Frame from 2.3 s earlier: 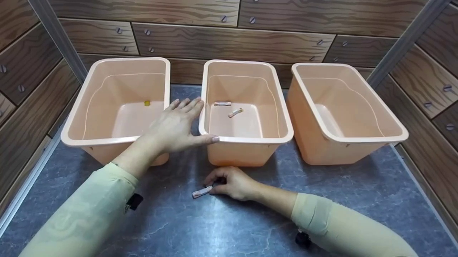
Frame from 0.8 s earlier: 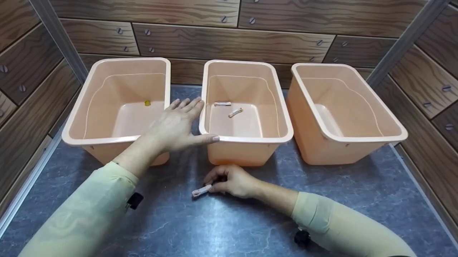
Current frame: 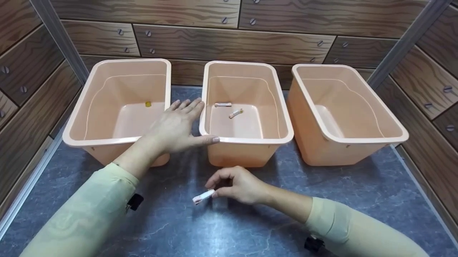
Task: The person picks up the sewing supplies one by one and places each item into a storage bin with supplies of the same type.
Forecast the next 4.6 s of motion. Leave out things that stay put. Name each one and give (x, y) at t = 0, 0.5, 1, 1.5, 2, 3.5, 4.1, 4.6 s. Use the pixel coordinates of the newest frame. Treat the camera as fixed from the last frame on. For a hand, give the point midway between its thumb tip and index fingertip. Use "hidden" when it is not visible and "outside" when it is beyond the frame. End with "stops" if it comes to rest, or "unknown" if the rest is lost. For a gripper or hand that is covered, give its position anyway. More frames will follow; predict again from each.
small white folded bundle with orange ends: (204, 196) (209, 200) (216, 197) (224, 191) (232, 183) (241, 159) (247, 143) (249, 128)
right hand: (216, 193) (223, 196) (230, 193) (240, 187) (247, 180) (259, 158) (263, 143) (265, 129)

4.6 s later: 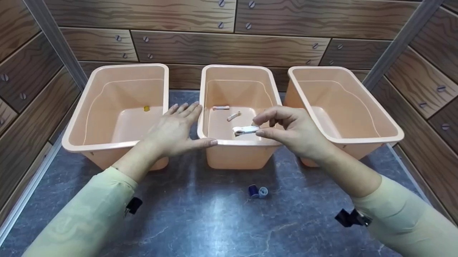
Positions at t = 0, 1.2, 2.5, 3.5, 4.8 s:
small white folded bundle with orange ends: (246, 131) (247, 97) (245, 77) (244, 74) (245, 77)
right hand: (262, 131) (262, 102) (258, 82) stops

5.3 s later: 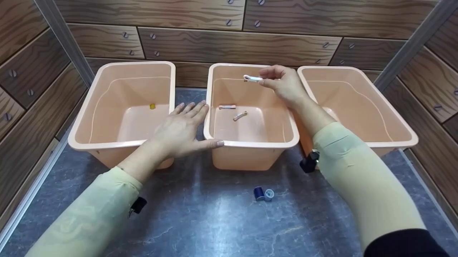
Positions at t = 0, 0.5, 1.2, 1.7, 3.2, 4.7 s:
small white folded bundle with orange ends: (253, 79) (246, 121) stops
right hand: (265, 83) (266, 80) (272, 73) (286, 72) (375, 88) (391, 128)

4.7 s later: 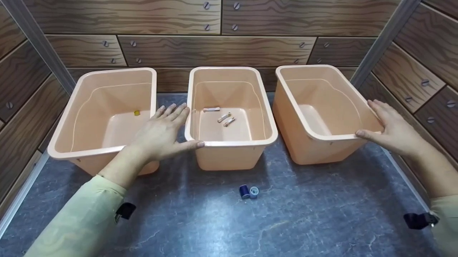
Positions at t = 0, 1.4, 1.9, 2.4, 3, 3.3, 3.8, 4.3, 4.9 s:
left hand: (203, 128) (238, 178) (252, 197) (256, 190) (255, 190) (254, 191) stops

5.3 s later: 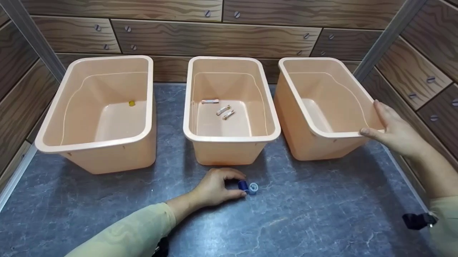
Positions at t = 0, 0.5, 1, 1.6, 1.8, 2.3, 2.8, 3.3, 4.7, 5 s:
dark blue thread spool: (243, 186) (243, 185) (242, 183) (243, 183) (243, 184) (251, 180) (269, 174) (279, 155) (311, 106) (323, 97)
left hand: (252, 188) (253, 187) (253, 186) (253, 186) (253, 186) (260, 181) (278, 177) (288, 158) (319, 111) (328, 102)

